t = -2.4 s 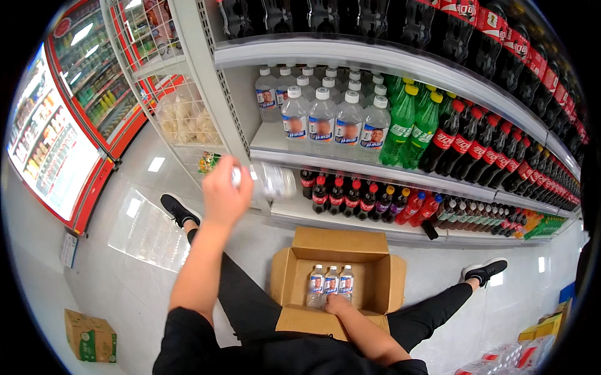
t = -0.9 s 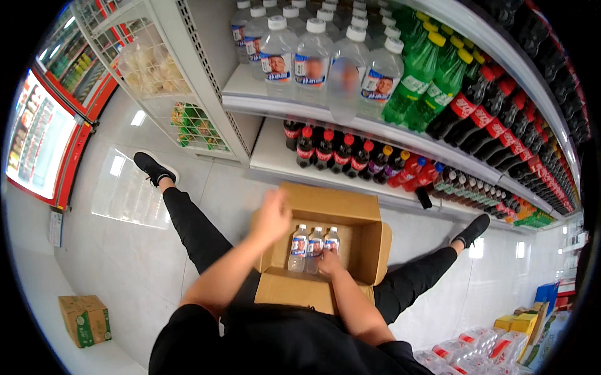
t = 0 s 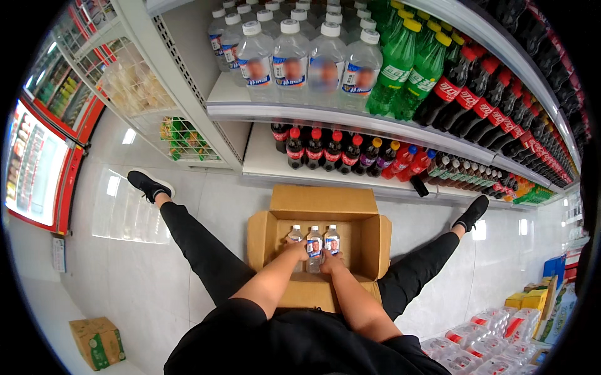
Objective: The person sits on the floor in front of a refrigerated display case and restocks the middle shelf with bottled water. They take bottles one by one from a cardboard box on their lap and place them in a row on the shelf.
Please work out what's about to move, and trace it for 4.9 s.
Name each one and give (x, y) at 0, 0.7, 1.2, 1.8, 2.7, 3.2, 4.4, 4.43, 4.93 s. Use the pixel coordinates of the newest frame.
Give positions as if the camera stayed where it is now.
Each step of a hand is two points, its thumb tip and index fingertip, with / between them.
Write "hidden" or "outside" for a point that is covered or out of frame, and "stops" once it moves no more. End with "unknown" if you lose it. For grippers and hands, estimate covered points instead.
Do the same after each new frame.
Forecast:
clear water bottle with blue label: (294, 244) (300, 228) (198, 62) (212, 47) (207, 46) stops
clear water bottle with blue label: (314, 248) (314, 248) (314, 248) (314, 248) (315, 244) (314, 241) (262, 207) (255, 196) (204, 67)
clear water bottle with blue label: (332, 245) (332, 245) (332, 245) (332, 245) (334, 244) (331, 246) (337, 249) (337, 249) (324, 260)
left hand: (303, 259)/(305, 243) (307, 241)/(309, 228) (218, 81)/(207, 52) (221, 75)/(210, 43) (314, 268)/(312, 252) (315, 252)/(310, 230) (261, 212)/(242, 185) (256, 202)/(233, 174) (228, 65)/(188, 62)
right hand: (320, 268)/(324, 249) (322, 268)/(326, 248) (322, 265)/(324, 247) (319, 266)/(323, 249) (321, 266)/(324, 250) (324, 254)/(326, 235) (327, 249)/(330, 233) (328, 248)/(331, 232) (324, 261)/(334, 244)

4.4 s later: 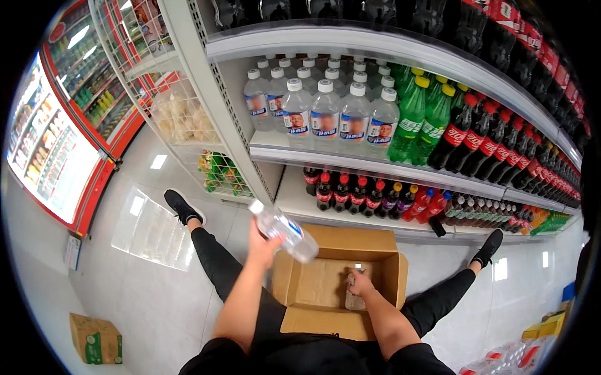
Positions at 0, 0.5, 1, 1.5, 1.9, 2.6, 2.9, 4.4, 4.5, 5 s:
clear water bottle with blue label: (285, 232) (248, 116) (267, 113) stops
clear water bottle with blue label: (355, 288) (342, 294) (339, 294) (347, 291) (330, 287) (228, 129) (242, 118) (243, 111) stops
left hand: (284, 237)/(265, 212) (267, 116)/(232, 109) (287, 172)/(275, 150) (345, 303)/(344, 280) (337, 291)/(332, 280) (240, 139)/(229, 123) (247, 135)/(241, 121) (289, 266)/(299, 245) stops
right hand: (346, 288)/(349, 273) (342, 296)/(353, 281) (339, 296)/(347, 282) (343, 291)/(354, 282) (348, 290)/(357, 277) (329, 303)/(329, 298) (329, 302)/(330, 298) (430, 235)/(442, 225) (432, 235)/(444, 224) (430, 235)/(439, 227)

